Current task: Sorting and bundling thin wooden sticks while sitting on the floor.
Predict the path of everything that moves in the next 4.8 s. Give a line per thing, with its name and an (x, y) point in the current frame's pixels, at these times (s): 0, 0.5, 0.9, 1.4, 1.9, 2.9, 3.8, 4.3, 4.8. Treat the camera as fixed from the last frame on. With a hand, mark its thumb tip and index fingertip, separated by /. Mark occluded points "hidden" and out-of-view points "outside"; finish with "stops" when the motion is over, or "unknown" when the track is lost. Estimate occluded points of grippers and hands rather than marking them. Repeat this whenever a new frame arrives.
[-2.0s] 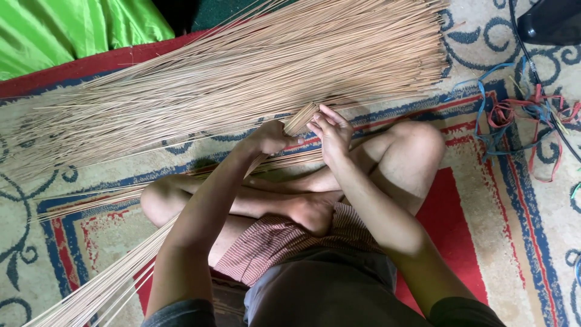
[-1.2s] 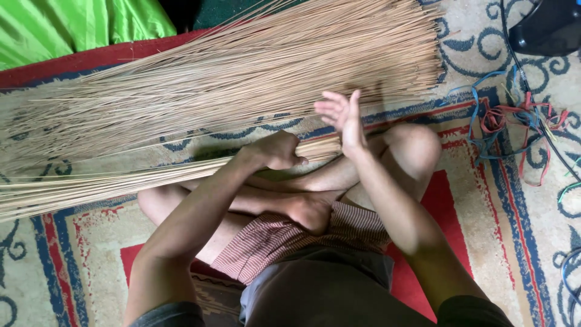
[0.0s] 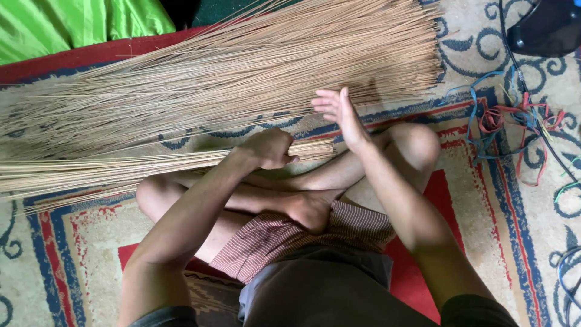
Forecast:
hand-sized bundle of thin wooden sticks: (145, 164) (138, 159) (138, 173) (136, 155) (139, 142) (144, 175) (141, 163) (146, 172) (139, 156)
left hand: (292, 161)/(284, 160) (292, 156)/(287, 145) (299, 151)/(287, 152) (300, 149)/(286, 139) (292, 145)/(288, 144) (278, 155)/(276, 155) (281, 159)/(278, 162) (289, 159)/(287, 162) (289, 147)/(290, 145)
right hand: (345, 87)/(315, 91) (316, 155)/(317, 148) (323, 133)/(316, 128) (316, 137)/(319, 129) (305, 157)/(321, 158) (385, 73)/(344, 74) (376, 71)/(336, 73) (332, 92)/(305, 95) (319, 155)/(323, 148)

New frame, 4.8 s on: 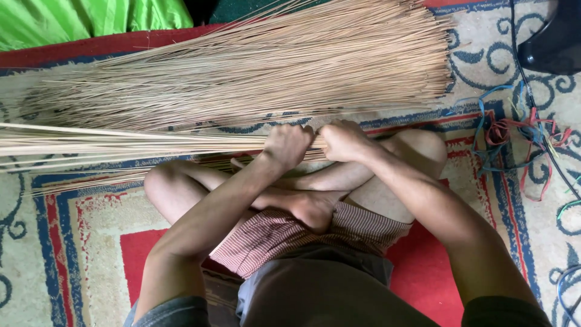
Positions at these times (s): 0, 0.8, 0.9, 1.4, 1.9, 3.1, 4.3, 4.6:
hand-sized bundle of thin wooden sticks: (150, 145) (151, 137) (149, 143) (151, 144) (154, 161) (157, 169) (149, 198) (148, 198)
left hand: (297, 146)/(298, 144) (290, 142)/(290, 145) (302, 147)/(295, 135) (293, 145)/(290, 143) (302, 147)/(292, 149) (295, 156)/(291, 156) (267, 165)/(264, 161) (265, 166)/(263, 161)
right hand: (326, 156)/(330, 149) (316, 147)/(327, 142) (321, 142)/(323, 133) (314, 153)/(327, 143) (325, 132)/(326, 127) (357, 92)/(318, 96) (328, 151)/(328, 150) (329, 156)/(330, 151)

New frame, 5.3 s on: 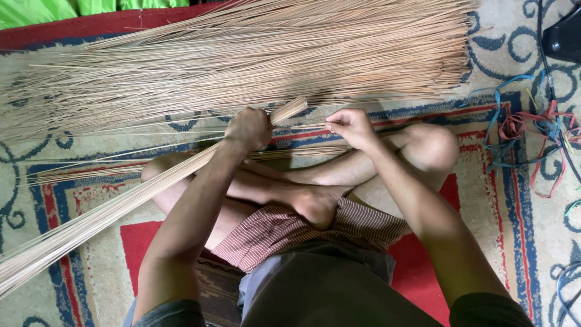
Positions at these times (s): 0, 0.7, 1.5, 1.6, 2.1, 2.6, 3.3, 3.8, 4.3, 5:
hand-sized bundle of thin wooden sticks: (145, 192) (145, 189) (136, 178) (143, 198) (143, 219) (145, 218) (147, 218) (155, 167) (148, 147) (149, 148)
few thin wooden sticks: (168, 146) (150, 163) (222, 188) (232, 175) (245, 168) (249, 164) hidden hidden hidden hidden
left hand: (267, 134)/(262, 135) (282, 125)/(266, 133) (309, 104)/(283, 114) (317, 115)/(291, 125) (318, 125)/(294, 118) (316, 134)/(300, 124) (313, 132)/(299, 133) (320, 149)/(305, 150) (303, 155)/(291, 156) (296, 147)/(290, 149)
right hand: (330, 126)/(326, 118) (326, 110)/(336, 96) (349, 92)/(359, 80) (341, 97)/(351, 86) (336, 101)/(345, 93) (331, 97)/(340, 89) (333, 97)/(338, 92) (372, 74)/(327, 80) (396, 68)/(347, 65) (324, 139)/(318, 105)

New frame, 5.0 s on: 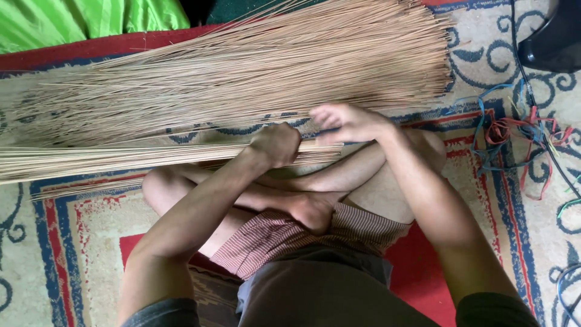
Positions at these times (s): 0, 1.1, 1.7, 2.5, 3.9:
hand-sized bundle of thin wooden sticks: (150, 158) (147, 150) (144, 145) (149, 143) (144, 146)
left hand: (291, 156)/(285, 157) (292, 141)/(289, 142) (294, 141)/(293, 143) (298, 143)/(291, 142) (293, 143)/(291, 145)
right hand: (316, 145)/(311, 115) (322, 144)/(328, 134) (316, 152)/(327, 140) (317, 151)/(326, 152) (314, 154)/(326, 139)

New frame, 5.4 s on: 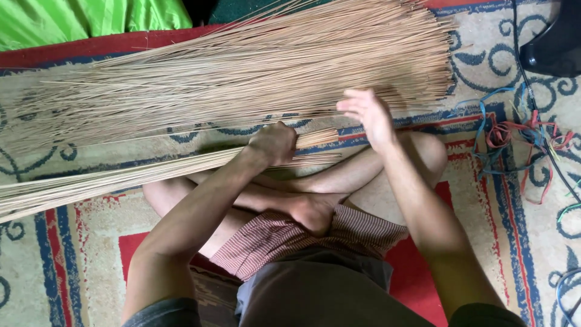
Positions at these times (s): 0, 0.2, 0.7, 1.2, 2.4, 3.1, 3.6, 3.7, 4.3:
hand-sized bundle of thin wooden sticks: (150, 173) (153, 173) (152, 200) (150, 201) (141, 205) (146, 207) (144, 208) (140, 210) (137, 241)
few thin wooden sticks: hidden hidden hidden hidden (158, 167) (157, 166) (134, 188) (139, 193) (236, 181)
left hand: (287, 155)/(287, 159) (293, 155)/(290, 160) (275, 156)/(271, 165) (270, 160)/(264, 164) (279, 145)/(272, 142) (284, 136)/(273, 135) (287, 130)/(276, 131) (292, 131)/(281, 133) (294, 130)/(286, 139)
right hand: (369, 90)/(345, 90) (347, 102)/(316, 106) (332, 149)/(330, 148) (333, 158)/(332, 154) (320, 144)/(316, 141) (313, 124)/(319, 115) (316, 112)/(326, 101) (322, 109)/(332, 98) (347, 119)/(355, 108)

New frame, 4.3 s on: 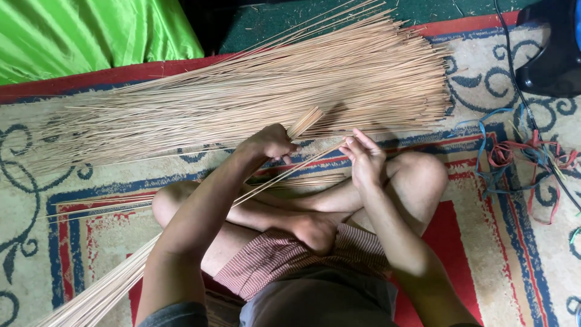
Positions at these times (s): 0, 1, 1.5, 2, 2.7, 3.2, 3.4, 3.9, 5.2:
hand-sized bundle of thin wooden sticks: (145, 256) (148, 260) (148, 258) (150, 228) (162, 198) (160, 194) (160, 197) (162, 186) (161, 192)
few thin wooden sticks: (241, 199) (256, 189) hidden hidden hidden hidden hidden hidden hidden
left hand: (296, 150)/(289, 158) (313, 161)/(296, 159) (306, 168)/(294, 162) (305, 167)/(292, 171) (308, 183)/(299, 183) (302, 186)/(295, 183) (305, 184)/(297, 182) (302, 177)/(296, 175) (306, 177)/(298, 179)
right hand: (348, 139)/(356, 128) (328, 134)/(335, 124) (325, 133)/(334, 123) (395, 103)/(365, 103) (389, 103)/(340, 97) (404, 109)/(356, 100) (385, 112)/(340, 107) (320, 190)/(321, 168) (326, 153)/(327, 145)

